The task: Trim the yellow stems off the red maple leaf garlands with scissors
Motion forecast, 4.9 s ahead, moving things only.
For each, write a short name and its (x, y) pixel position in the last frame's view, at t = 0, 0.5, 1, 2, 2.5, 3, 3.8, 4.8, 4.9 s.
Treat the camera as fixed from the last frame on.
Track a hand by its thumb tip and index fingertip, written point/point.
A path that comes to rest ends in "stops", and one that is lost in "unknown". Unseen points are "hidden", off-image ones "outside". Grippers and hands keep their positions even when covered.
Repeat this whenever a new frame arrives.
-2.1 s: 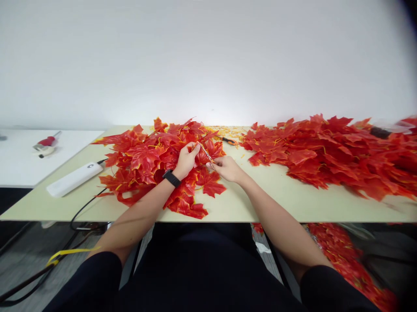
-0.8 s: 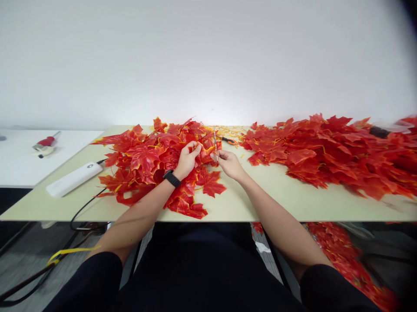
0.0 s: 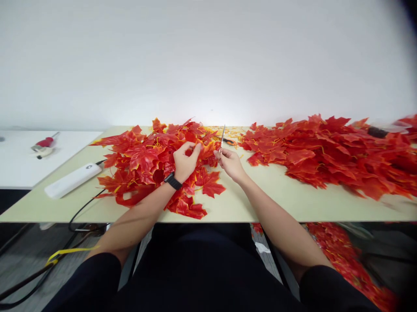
small metal scissors: (222, 145) (223, 144) (225, 143) (212, 154) (215, 153) (213, 150) (213, 150) (218, 147) (221, 141)
left hand: (201, 145)/(200, 149) (213, 156)/(213, 149) (212, 156)/(206, 155) (204, 146)/(203, 148) (210, 153)/(207, 150) (210, 152)/(207, 151) (209, 152)/(207, 151) (206, 139)/(205, 138) (207, 136)/(205, 134)
right hand: (211, 151)/(219, 159) (211, 152)/(214, 157) (214, 148)/(217, 154) (209, 164)/(222, 169) (211, 160)/(224, 166) (209, 161)/(222, 165) (208, 160)/(222, 165) (212, 154)/(226, 160) (214, 147)/(227, 155)

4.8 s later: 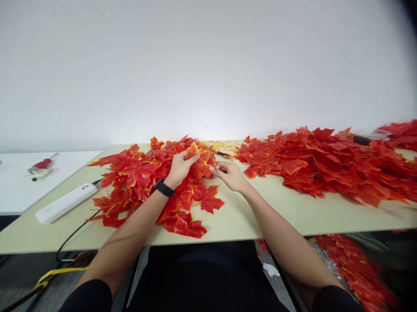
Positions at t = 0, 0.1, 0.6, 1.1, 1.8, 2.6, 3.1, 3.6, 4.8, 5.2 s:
small metal scissors: (214, 162) (216, 155) (212, 154) (212, 162) (208, 167) stops
left hand: (202, 155)/(201, 153) (203, 151)/(201, 150) (205, 150)/(201, 152) (201, 158)/(199, 157) (202, 161)/(201, 161) (202, 166)/(200, 165) (202, 166)/(201, 165) (202, 166)/(201, 165) (203, 163)/(198, 161) (202, 159)/(201, 158)
right hand: (209, 169)/(223, 174) (210, 162)/(224, 169) (206, 160)/(220, 167) (208, 169)/(221, 175) (206, 177)/(217, 181) (210, 179)/(221, 179) (214, 179)/(221, 180) (213, 177)/(220, 179) (210, 182)/(213, 180) (212, 180)/(210, 180)

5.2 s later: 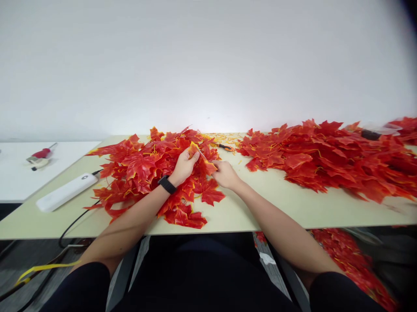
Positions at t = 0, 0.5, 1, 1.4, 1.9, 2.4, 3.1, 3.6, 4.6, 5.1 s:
small metal scissors: (210, 163) (208, 164) (206, 164) (207, 165) (205, 163) (204, 159) (204, 159) (204, 159) (209, 155) (208, 154)
right hand: (212, 173)/(210, 173) (211, 173)/(208, 174) (206, 170)/(211, 174) (206, 169)/(211, 175) (202, 168)/(211, 175) (199, 168)/(214, 175) (200, 168)/(212, 175) (200, 168)/(212, 175) (203, 163)/(215, 170) (201, 164)/(213, 170)

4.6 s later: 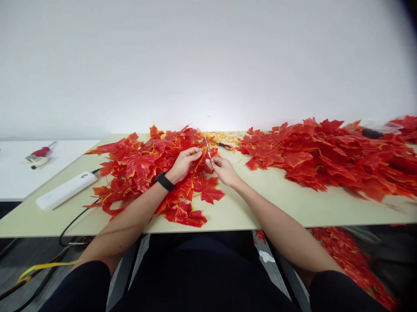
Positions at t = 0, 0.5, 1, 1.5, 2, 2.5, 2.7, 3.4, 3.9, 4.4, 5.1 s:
small metal scissors: (209, 153) (208, 152) (212, 152) (213, 152) (207, 155) (206, 156) (206, 156) (207, 155) (208, 154) (212, 154) (224, 147)
left hand: (203, 153)/(201, 156) (209, 162)/(204, 156) (202, 151)/(208, 155) (203, 151)/(202, 152) (198, 147)/(198, 150) (200, 149)/(200, 151) (201, 149)/(200, 152) (200, 149)/(200, 152) (193, 146)/(193, 150) (191, 147)/(191, 150) (195, 147)/(191, 151)
right hand: (203, 161)/(215, 169) (201, 162)/(212, 168) (205, 156)/(216, 166) (206, 157)/(216, 166) (202, 164)/(216, 171) (201, 165)/(215, 172) (201, 165)/(214, 172) (202, 163)/(216, 171) (202, 162)/(215, 170) (204, 158)/(216, 167) (212, 150)/(218, 159)

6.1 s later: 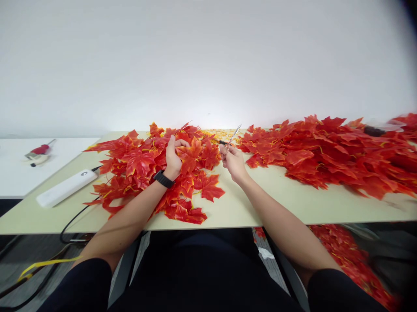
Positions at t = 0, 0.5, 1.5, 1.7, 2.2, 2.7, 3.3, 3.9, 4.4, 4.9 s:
small metal scissors: (229, 142) (229, 142) (226, 143) (226, 142) (227, 142) (221, 145) (220, 145) (222, 140) (204, 154) (203, 154)
left hand: (173, 131)/(187, 150) (196, 140)/(198, 153) (175, 175)/(179, 178) (181, 174)/(179, 179) (193, 130)/(189, 133) (200, 144)/(196, 148) (208, 156)/(203, 150) (206, 149)/(201, 146) (199, 143)/(196, 146) (195, 141)/(193, 144)
right hand: (218, 144)/(222, 153) (217, 145)/(222, 154) (215, 147)/(221, 157) (215, 147)/(221, 157) (216, 146)/(222, 156) (209, 150)/(217, 158) (209, 156)/(210, 156) (211, 148)/(219, 158) (198, 163)/(212, 169) (199, 162)/(211, 170)

